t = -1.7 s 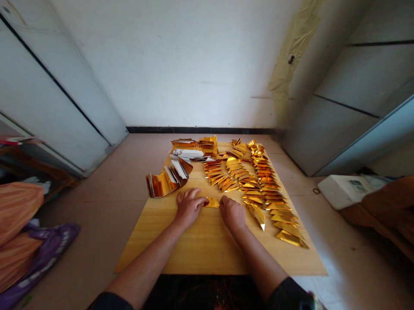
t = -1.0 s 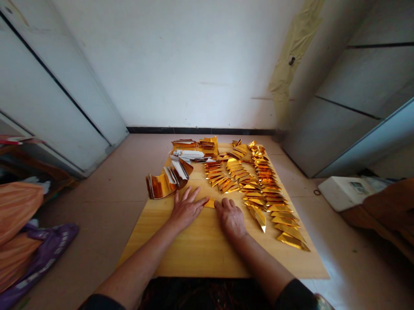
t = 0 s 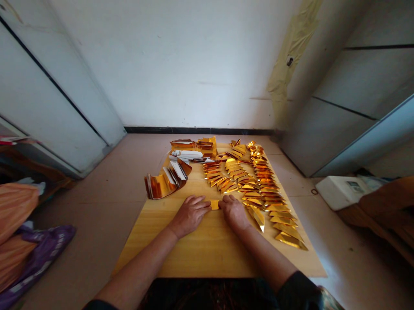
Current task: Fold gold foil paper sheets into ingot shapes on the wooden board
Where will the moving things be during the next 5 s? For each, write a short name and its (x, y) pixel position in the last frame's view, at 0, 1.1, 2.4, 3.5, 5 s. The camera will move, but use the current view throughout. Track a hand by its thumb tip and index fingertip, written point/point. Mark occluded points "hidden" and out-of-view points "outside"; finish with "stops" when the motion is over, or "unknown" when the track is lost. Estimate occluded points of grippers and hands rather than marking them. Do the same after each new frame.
left hand: (205, 211)/(213, 210) (200, 215)/(209, 209) (204, 211)/(210, 210) (216, 205)/(219, 201) (204, 213)/(206, 198)
right hand: (223, 206)/(221, 209) (208, 206)/(217, 202) (229, 208)/(224, 205) (226, 206)/(224, 209) (207, 208)/(216, 200)

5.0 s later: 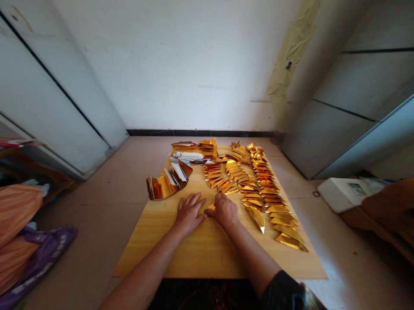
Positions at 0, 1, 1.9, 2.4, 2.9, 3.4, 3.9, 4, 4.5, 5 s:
left hand: (204, 214)/(206, 200) (203, 220)/(205, 207) (201, 207)/(206, 205) stops
right hand: (207, 210)/(216, 201) (216, 203)/(217, 202) (216, 206)/(216, 207) (217, 206)/(216, 209) (213, 205)/(215, 204) (212, 205)/(215, 207) (215, 206)/(216, 208) (216, 206)/(216, 208) (217, 205)/(216, 207) (219, 204)/(219, 205)

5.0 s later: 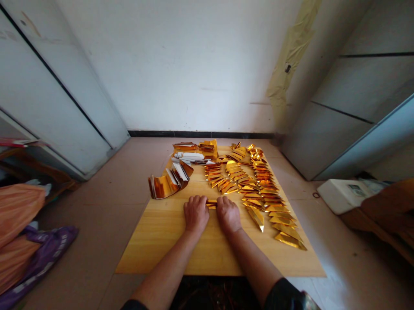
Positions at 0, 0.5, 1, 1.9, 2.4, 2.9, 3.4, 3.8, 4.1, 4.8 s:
folded gold foil ingot: (212, 204) (214, 203) (214, 203) (231, 203) (232, 195) stops
left hand: (204, 205)/(206, 203) (207, 205)/(207, 204) (207, 207)/(208, 201) (216, 213)/(214, 198) (215, 212)/(214, 200) (214, 212)/(214, 201) (214, 212)/(214, 202) (214, 211)/(214, 202) (213, 210)/(213, 202) (174, 194)/(171, 188)
right hand: (220, 204)/(219, 205) (223, 204)/(222, 204) (225, 206)/(224, 207) (242, 201)/(241, 206) (243, 193)/(243, 197) (239, 191)/(238, 192) (233, 202)/(233, 204) (230, 200)/(231, 202) (226, 204)/(228, 209) (209, 214)/(211, 218)

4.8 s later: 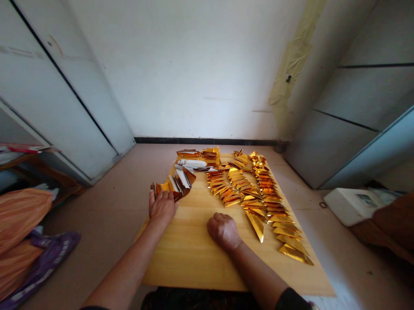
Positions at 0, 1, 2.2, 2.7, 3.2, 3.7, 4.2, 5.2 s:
gold foil sheet with white back: hidden (165, 193) (204, 215) (216, 215) (213, 217) (211, 221) (209, 224) (207, 219)
left hand: (176, 201)/(173, 194) (173, 198)/(172, 203) (194, 221)/(204, 222) (185, 207)/(190, 197) (201, 220)/(202, 205) (196, 219)/(210, 216) (197, 229)/(210, 221) (199, 231)/(203, 224)
right hand: (211, 222)/(213, 227) (210, 222)/(212, 227) (215, 229)/(213, 223) (209, 226)/(211, 220) (210, 230)/(207, 217) (205, 232)/(201, 238) (204, 270)/(211, 266) (216, 231)/(212, 230)

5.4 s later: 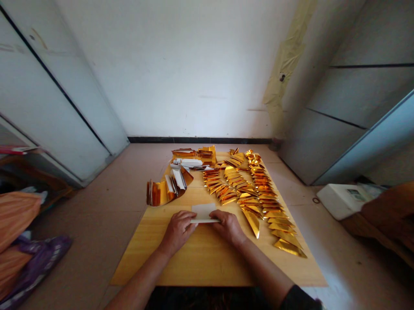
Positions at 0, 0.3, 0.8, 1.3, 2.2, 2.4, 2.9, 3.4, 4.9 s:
left hand: (195, 222)/(197, 222) (194, 219)/(196, 217) (196, 219)/(200, 205) (197, 220)/(200, 213) (194, 220)/(199, 209) stops
right hand: (214, 222)/(208, 219) (212, 208)/(210, 208) (213, 205)/(212, 206) (214, 203)/(213, 205) (215, 203)/(213, 204) (214, 203)/(214, 204) (198, 229)/(198, 223) (212, 229)/(209, 222) (211, 229)/(209, 225)

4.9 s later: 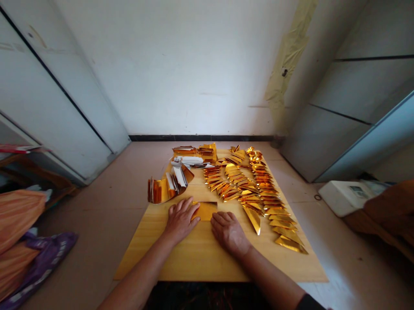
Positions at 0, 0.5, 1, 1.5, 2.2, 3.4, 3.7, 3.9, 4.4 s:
pointed gold foil ingot: (253, 219) (253, 219) (253, 214) (253, 215) (251, 218) (250, 209) stops
right hand: (213, 226)/(210, 222) (218, 223)/(218, 225) (255, 224)/(252, 221) (259, 218)/(256, 220) (257, 217)/(257, 223) (256, 209)/(256, 215) (256, 210)/(255, 215) (255, 212)/(254, 217) (209, 221)/(209, 218)

